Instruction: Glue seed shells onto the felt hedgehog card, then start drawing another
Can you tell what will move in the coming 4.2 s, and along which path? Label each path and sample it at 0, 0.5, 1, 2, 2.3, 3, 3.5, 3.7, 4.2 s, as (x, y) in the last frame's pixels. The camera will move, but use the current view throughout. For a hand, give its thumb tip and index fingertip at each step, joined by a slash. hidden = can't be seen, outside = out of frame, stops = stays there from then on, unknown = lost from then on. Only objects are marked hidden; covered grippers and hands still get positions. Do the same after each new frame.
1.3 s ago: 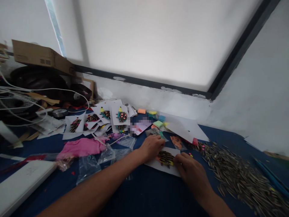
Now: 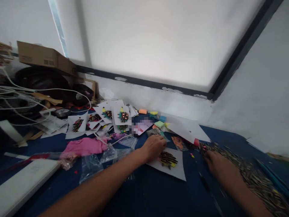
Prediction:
right hand: (205, 157)/(205, 162) (197, 159)/(194, 161) (190, 160)/(186, 161) (195, 164)/(192, 167) (195, 161)/(191, 161) (193, 159)/(191, 162) (179, 163)/(177, 167) (179, 162)/(174, 165) (178, 162)/(175, 165)

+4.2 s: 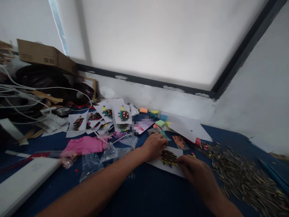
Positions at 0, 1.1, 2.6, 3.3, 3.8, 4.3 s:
right hand: (179, 161)/(176, 165) (203, 154)/(199, 155) (181, 164)/(180, 168) (178, 163)/(176, 168) (177, 162)/(177, 168) (192, 157)/(190, 161)

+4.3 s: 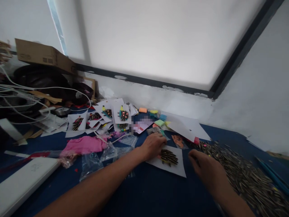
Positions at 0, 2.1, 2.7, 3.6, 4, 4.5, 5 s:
small clear plastic bag of green clay: (161, 133) (164, 136) (167, 134) (186, 149) (189, 146) (186, 145) (188, 143)
left hand: (163, 143)/(165, 145) (160, 142)/(165, 139) (165, 136)/(169, 137) (187, 140)/(185, 143) (192, 144)/(188, 143) (190, 145)/(184, 147) (187, 146)/(186, 145)
right hand: (191, 156)/(189, 160) (187, 155)/(182, 154) (187, 155)/(183, 157) (191, 148)/(190, 154) (193, 148)/(191, 150) (191, 148)/(190, 152) (190, 149)/(191, 151)

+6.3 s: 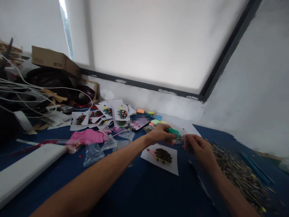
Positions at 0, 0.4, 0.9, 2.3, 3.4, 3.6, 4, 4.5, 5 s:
small clear plastic bag of green clay: (177, 134) (177, 134) (174, 135) (177, 138) (176, 138) (175, 138) (172, 142) (170, 142) (169, 141)
left hand: (178, 138)/(176, 135) (177, 136)/(180, 131) (175, 129)/(177, 130) (178, 129)/(176, 133) (176, 132)/(174, 133) (176, 132)/(171, 134) (174, 135)/(169, 138) (173, 139)/(167, 139) (170, 139)/(166, 138)
right hand: (184, 135)/(184, 139) (185, 135)/(186, 143) (183, 137)/(185, 143) (184, 136)/(187, 144) (185, 136)/(185, 145) (182, 139)/(181, 143) (180, 138)/(180, 148) (175, 142)/(179, 149) (174, 144)/(174, 146)

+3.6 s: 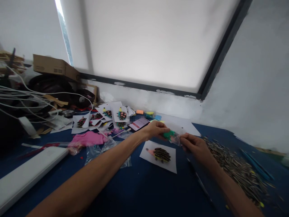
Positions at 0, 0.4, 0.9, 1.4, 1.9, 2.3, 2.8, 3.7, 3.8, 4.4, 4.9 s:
small clear plastic bag of green clay: (172, 137) (169, 141) (167, 141) (167, 141) (172, 137) (174, 137) (174, 139) (173, 139) (173, 139) stops
left hand: (173, 131)/(169, 133) (170, 134)/(167, 137) (170, 138)/(165, 138) (168, 138)/(164, 137) (171, 137)/(173, 134) (172, 134)/(173, 133) (173, 132)/(173, 134) (172, 136)/(170, 135) (171, 138)/(170, 136) (173, 141)/(174, 139) (173, 142)/(172, 140)
right hand: (179, 137)/(178, 142) (177, 136)/(177, 146) (172, 141)/(176, 148) (172, 143)/(172, 145) (177, 139)/(178, 141) (179, 138)/(181, 142) (180, 138)/(184, 143) (177, 140)/(174, 141) (176, 140)/(174, 140) (176, 141)/(173, 139) (174, 142)/(173, 141)

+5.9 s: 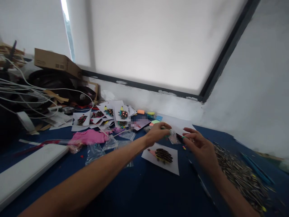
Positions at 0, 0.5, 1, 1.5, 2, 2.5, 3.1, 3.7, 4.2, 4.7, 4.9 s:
small clear plastic bag of green clay: (172, 136) (167, 144) (159, 137) (158, 140) (159, 141) (161, 145) (160, 144) (162, 148) (159, 146) (154, 145) (149, 145)
tiny piece of green clay: hidden hidden hidden hidden hidden hidden hidden hidden hidden (177, 139) (168, 148)
left hand: (170, 133)/(172, 131) (187, 137)/(182, 144) (175, 132)/(173, 134) (177, 132)/(171, 135) (176, 134)/(175, 136) (178, 139)/(177, 140) (179, 130)/(182, 142) (182, 135)/(183, 147) (181, 138)/(180, 142) (169, 139)/(168, 144) (158, 142)/(159, 145)
right hand: (182, 139)/(183, 141) (180, 138)/(181, 139) (178, 138)/(176, 139) (182, 137)/(185, 144) (186, 139)/(188, 141) (177, 141)/(178, 135) (178, 140)/(180, 134) (178, 139)/(181, 133) (184, 134)/(179, 134) (176, 141)/(174, 141) (169, 147)/(167, 148)

